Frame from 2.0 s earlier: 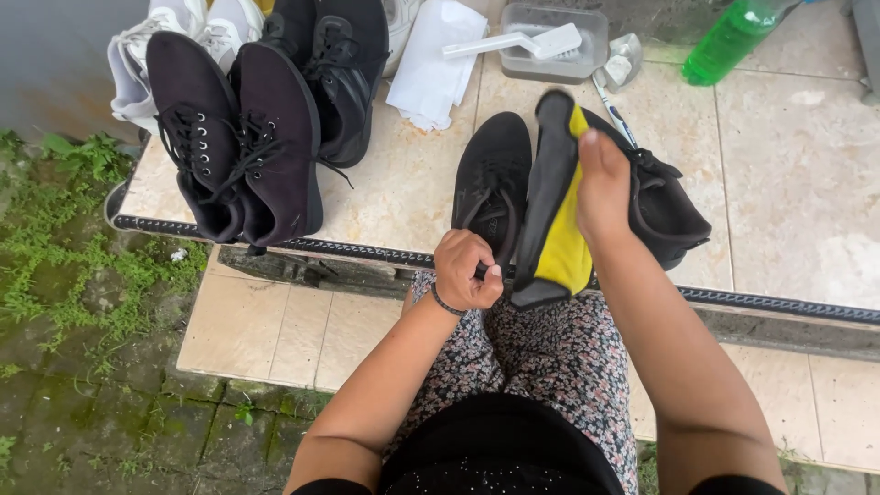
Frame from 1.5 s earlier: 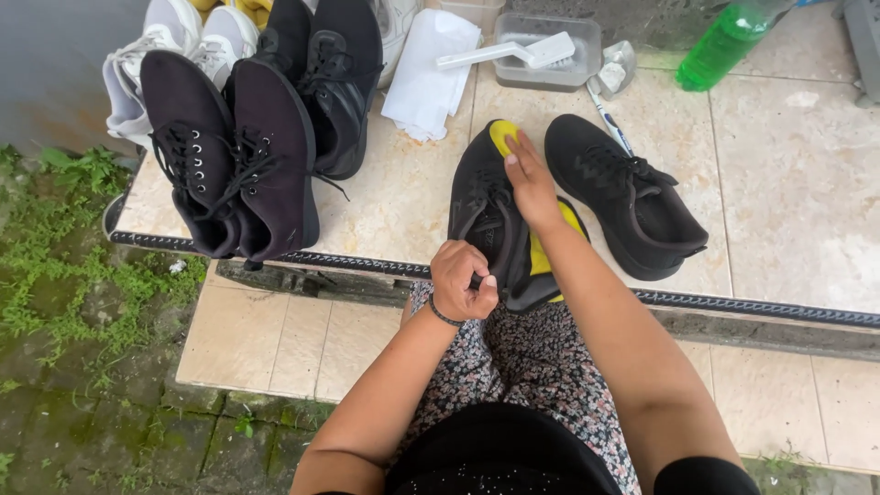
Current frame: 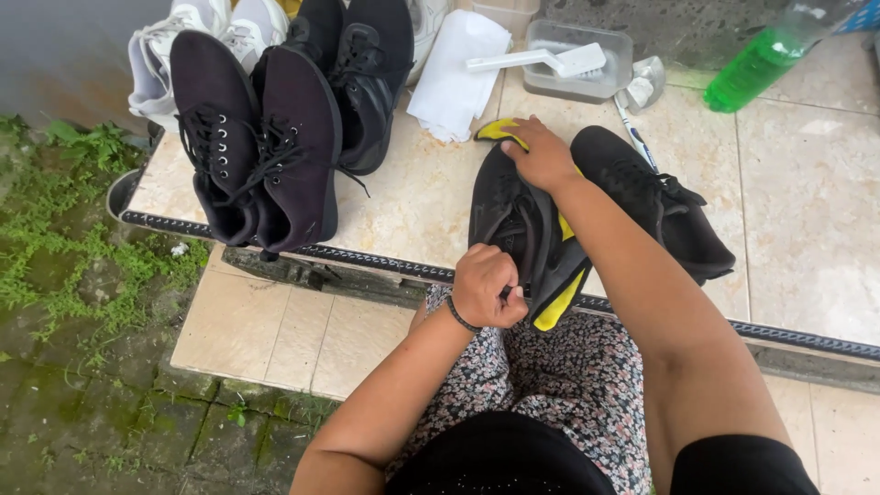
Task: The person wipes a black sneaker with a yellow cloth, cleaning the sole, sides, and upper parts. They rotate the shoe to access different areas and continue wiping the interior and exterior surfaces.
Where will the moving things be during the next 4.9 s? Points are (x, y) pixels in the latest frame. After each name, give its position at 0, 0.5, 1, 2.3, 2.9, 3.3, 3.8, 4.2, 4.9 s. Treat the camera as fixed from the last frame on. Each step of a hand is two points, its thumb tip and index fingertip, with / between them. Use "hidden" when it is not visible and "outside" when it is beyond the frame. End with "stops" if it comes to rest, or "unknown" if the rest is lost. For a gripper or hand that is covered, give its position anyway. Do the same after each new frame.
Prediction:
yellow and grey cloth: (561, 241) (543, 188) (568, 180) (554, 174) (537, 191) (552, 196) (556, 203) (565, 189) (556, 199)
left hand: (520, 285)/(508, 288) (516, 279)/(505, 282) (514, 273)/(496, 264) (503, 234)/(497, 196) (476, 211)/(473, 201) (511, 236)/(504, 207) (498, 219)/(509, 216) (504, 212)/(509, 211) (500, 209)/(497, 210)
right hand: (501, 143)/(501, 129) (462, 210)/(470, 203) (580, 73)/(574, 74) (532, 194)/(533, 185) (521, 229)/(519, 220) (533, 215)/(549, 191) (561, 213)/(566, 207) (539, 211)/(541, 197) (512, 223)/(526, 198)

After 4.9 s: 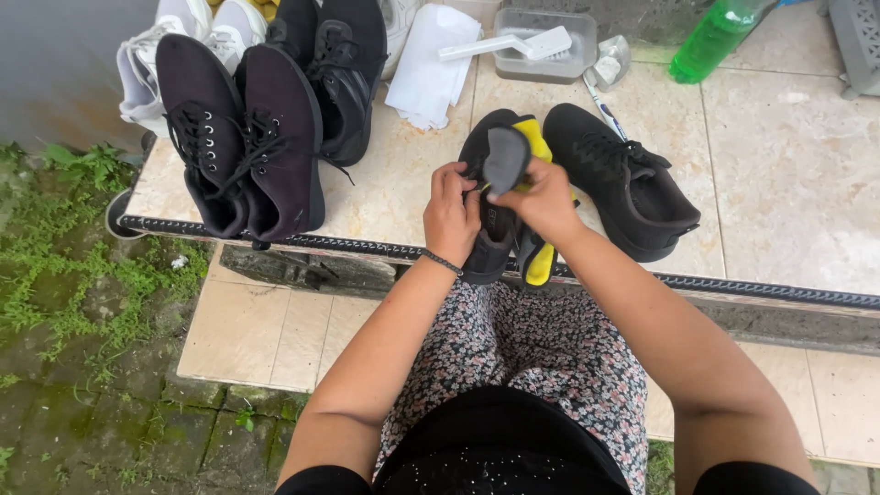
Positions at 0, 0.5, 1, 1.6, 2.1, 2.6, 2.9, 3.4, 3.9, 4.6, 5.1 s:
yellow and grey cloth: (523, 172) (543, 183) (539, 228) (557, 228) (548, 218) (551, 229) stops
left hand: (473, 188)/(470, 189) (471, 183)/(466, 182) (470, 180)/(464, 178) (469, 191)/(461, 172) (460, 212)/(458, 183) (462, 203)/(482, 189) (470, 200)/(484, 184) (468, 195)/(483, 179) (475, 155)/(475, 163) (497, 153)/(511, 142) (500, 148)/(506, 140)
right hand: (485, 200)/(496, 174) (513, 177)/(516, 174) (524, 234)/(524, 234) (546, 182)/(577, 138) (499, 229)/(505, 219) (531, 197)/(529, 196) (551, 175)/(548, 178) (573, 176)/(573, 176) (553, 176)/(555, 175) (547, 115)/(544, 117) (509, 165)/(511, 132)

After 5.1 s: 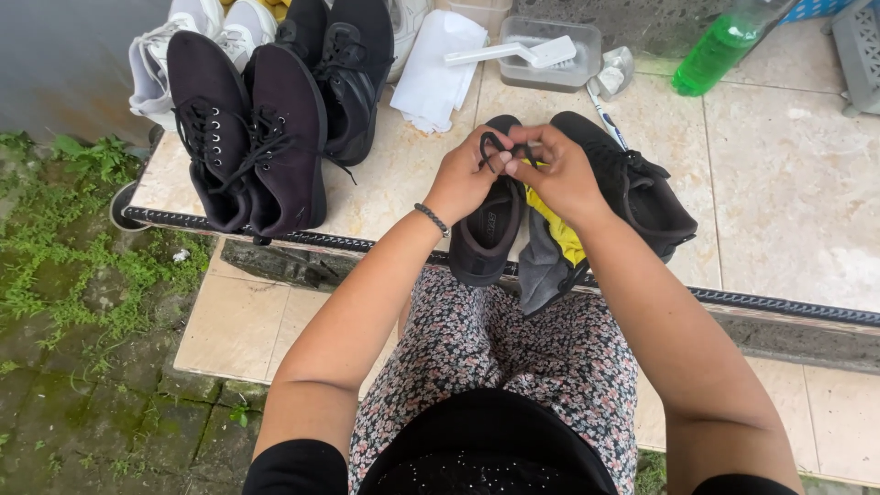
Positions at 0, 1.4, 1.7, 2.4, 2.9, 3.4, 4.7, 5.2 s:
left hand: (501, 152)/(507, 145) (490, 169)/(494, 161) (464, 170)/(468, 172) (466, 166)/(462, 179) (494, 173)/(503, 164) (504, 179)/(505, 171) (487, 176)/(495, 172) (495, 183)/(490, 181)
right hand: (509, 169)/(512, 137) (513, 176)/(514, 166) (530, 185)/(532, 178) (533, 180)/(533, 183) (520, 156)/(515, 167) (521, 152)/(513, 157) (503, 184)/(504, 176) (503, 184)/(499, 183)

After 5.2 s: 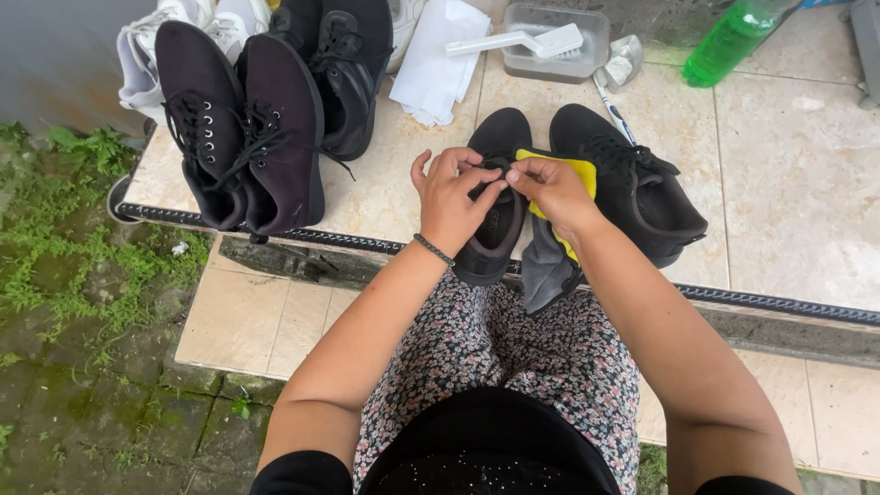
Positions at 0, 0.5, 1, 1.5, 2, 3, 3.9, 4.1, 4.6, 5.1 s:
yellow and grey cloth: (553, 237) (553, 237) (553, 237) (556, 213) (668, 169) (607, 191) (612, 193) (614, 188) (633, 160) (601, 206)
black sneaker: (494, 197) (495, 195) (497, 195) (499, 187) (496, 183) (493, 186) (481, 175) stops
black sneaker: (628, 182) (628, 182) (628, 182) (628, 182) (628, 182) (628, 182) (619, 197) (619, 193) (586, 127) (587, 139)
left hand: (502, 178)/(498, 175) (489, 182)/(485, 186) (480, 181)/(476, 184) (526, 249)/(501, 206) (500, 225)/(491, 207) (492, 210)/(485, 204) (490, 220)/(477, 211) (502, 223)/(482, 199) (601, 102)/(540, 48) (613, 115)/(604, 48)
right hand: (510, 178)/(505, 177) (529, 184)/(526, 173) (541, 185)/(536, 181) (551, 214)/(556, 191) (779, 130)/(755, 113) (608, 166)/(613, 154) (644, 197)/(631, 168) (659, 174)/(642, 152) (652, 195)/(647, 152) (636, 150)/(633, 131)

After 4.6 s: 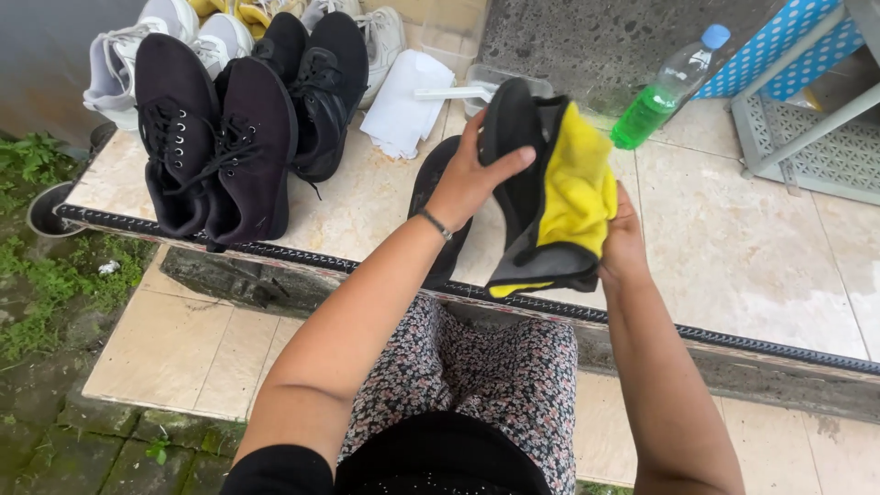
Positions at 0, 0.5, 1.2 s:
yellow and grey cloth: (567, 199) (541, 234) (559, 165)
black sneaker: (529, 172) (531, 178) (539, 202)
left hand: (542, 149)/(493, 106) (551, 161)/(544, 109) (570, 191)/(553, 167)
right hand: (582, 233)/(577, 198) (568, 194)/(566, 179) (586, 131)/(571, 143)

